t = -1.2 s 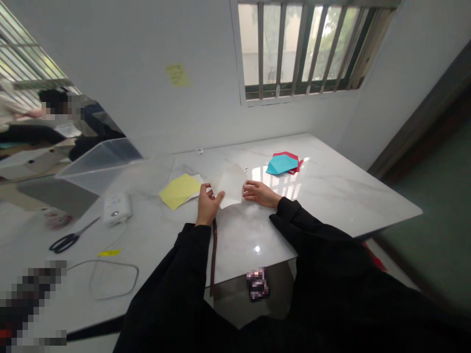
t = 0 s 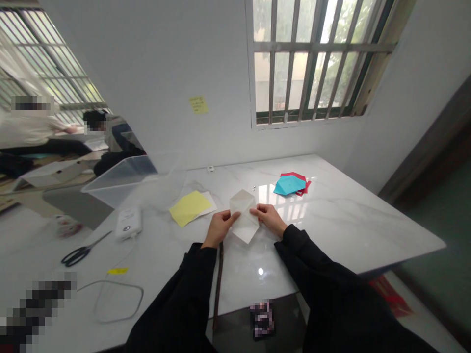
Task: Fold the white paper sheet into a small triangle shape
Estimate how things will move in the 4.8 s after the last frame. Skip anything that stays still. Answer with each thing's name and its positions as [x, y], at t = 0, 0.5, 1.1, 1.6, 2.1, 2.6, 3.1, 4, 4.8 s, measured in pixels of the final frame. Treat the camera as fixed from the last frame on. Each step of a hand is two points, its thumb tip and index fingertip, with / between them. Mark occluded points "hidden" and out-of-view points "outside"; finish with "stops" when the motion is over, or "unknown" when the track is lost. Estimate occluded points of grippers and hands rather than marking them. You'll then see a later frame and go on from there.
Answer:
white paper sheet: [244, 216] [245, 216] [245, 218] [245, 216] [245, 215] [247, 214] [246, 215] [247, 216] [252, 204]
left hand: [242, 213]/[241, 216] [244, 215]/[242, 215] [245, 215]/[243, 217] [245, 215]/[243, 219] [247, 215]/[244, 218] [248, 215]/[246, 216] [236, 207]/[236, 215] [235, 206]/[233, 213] [249, 216]/[247, 215]
right hand: [250, 211]/[255, 216] [250, 212]/[256, 217] [249, 212]/[257, 217] [249, 213]/[257, 217] [246, 217]/[247, 219] [248, 214]/[248, 215] [247, 216]/[248, 217] [248, 216]/[248, 216] [253, 205]/[252, 206]

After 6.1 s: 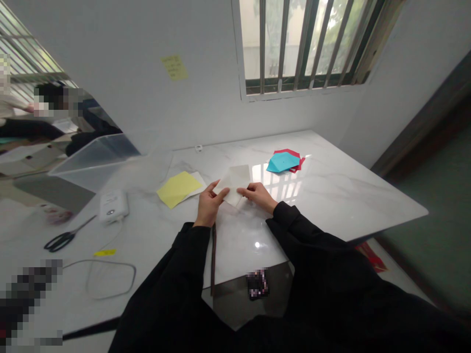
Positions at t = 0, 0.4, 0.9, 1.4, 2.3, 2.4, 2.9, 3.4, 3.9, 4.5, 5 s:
left hand: [230, 188]/[224, 180] [231, 189]/[229, 187] [231, 189]/[228, 187] [232, 189]/[229, 187] [232, 189]/[230, 186] [232, 189]/[230, 187] [231, 189]/[229, 188] [236, 191]/[233, 191] [224, 184]/[227, 193] [235, 190]/[234, 200] [244, 195]/[241, 205]

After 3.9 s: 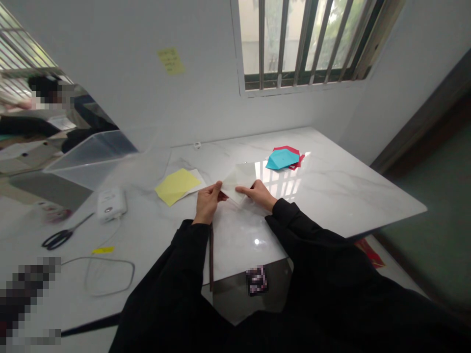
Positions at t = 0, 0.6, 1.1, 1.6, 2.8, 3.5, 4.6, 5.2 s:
left hand: [223, 181]/[226, 190] [234, 187]/[233, 197] [243, 193]/[240, 202] [241, 192]/[239, 198] [230, 188]/[230, 187] [235, 188]/[234, 189] [238, 191]/[235, 191] [233, 187]/[232, 192]
right hand: [236, 189]/[240, 189] [237, 186]/[245, 191] [239, 184]/[243, 188] [240, 183]/[244, 186] [239, 186]/[244, 194] [239, 187]/[237, 187] [244, 178]/[248, 190] [240, 183]/[249, 192]

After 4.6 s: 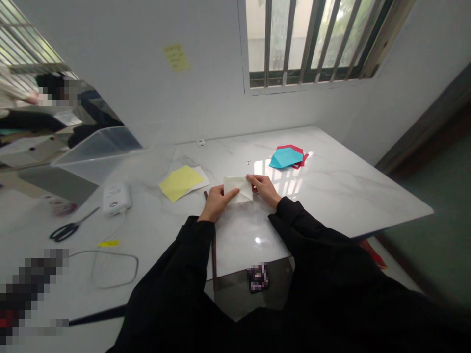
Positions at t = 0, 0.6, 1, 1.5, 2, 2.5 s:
white paper sheet: [238, 189] [236, 184] [235, 184] [233, 184] [226, 180] [226, 180]
left hand: [241, 189]/[238, 189] [235, 184]/[235, 190] [236, 185]/[235, 186] [236, 185]/[234, 187] [228, 180]/[227, 181] [228, 180]/[227, 183]
right hand: [247, 175]/[251, 187] [243, 180]/[251, 190] [242, 181]/[250, 190] [241, 183]/[247, 192] [239, 184]/[239, 194] [239, 185]/[238, 194]

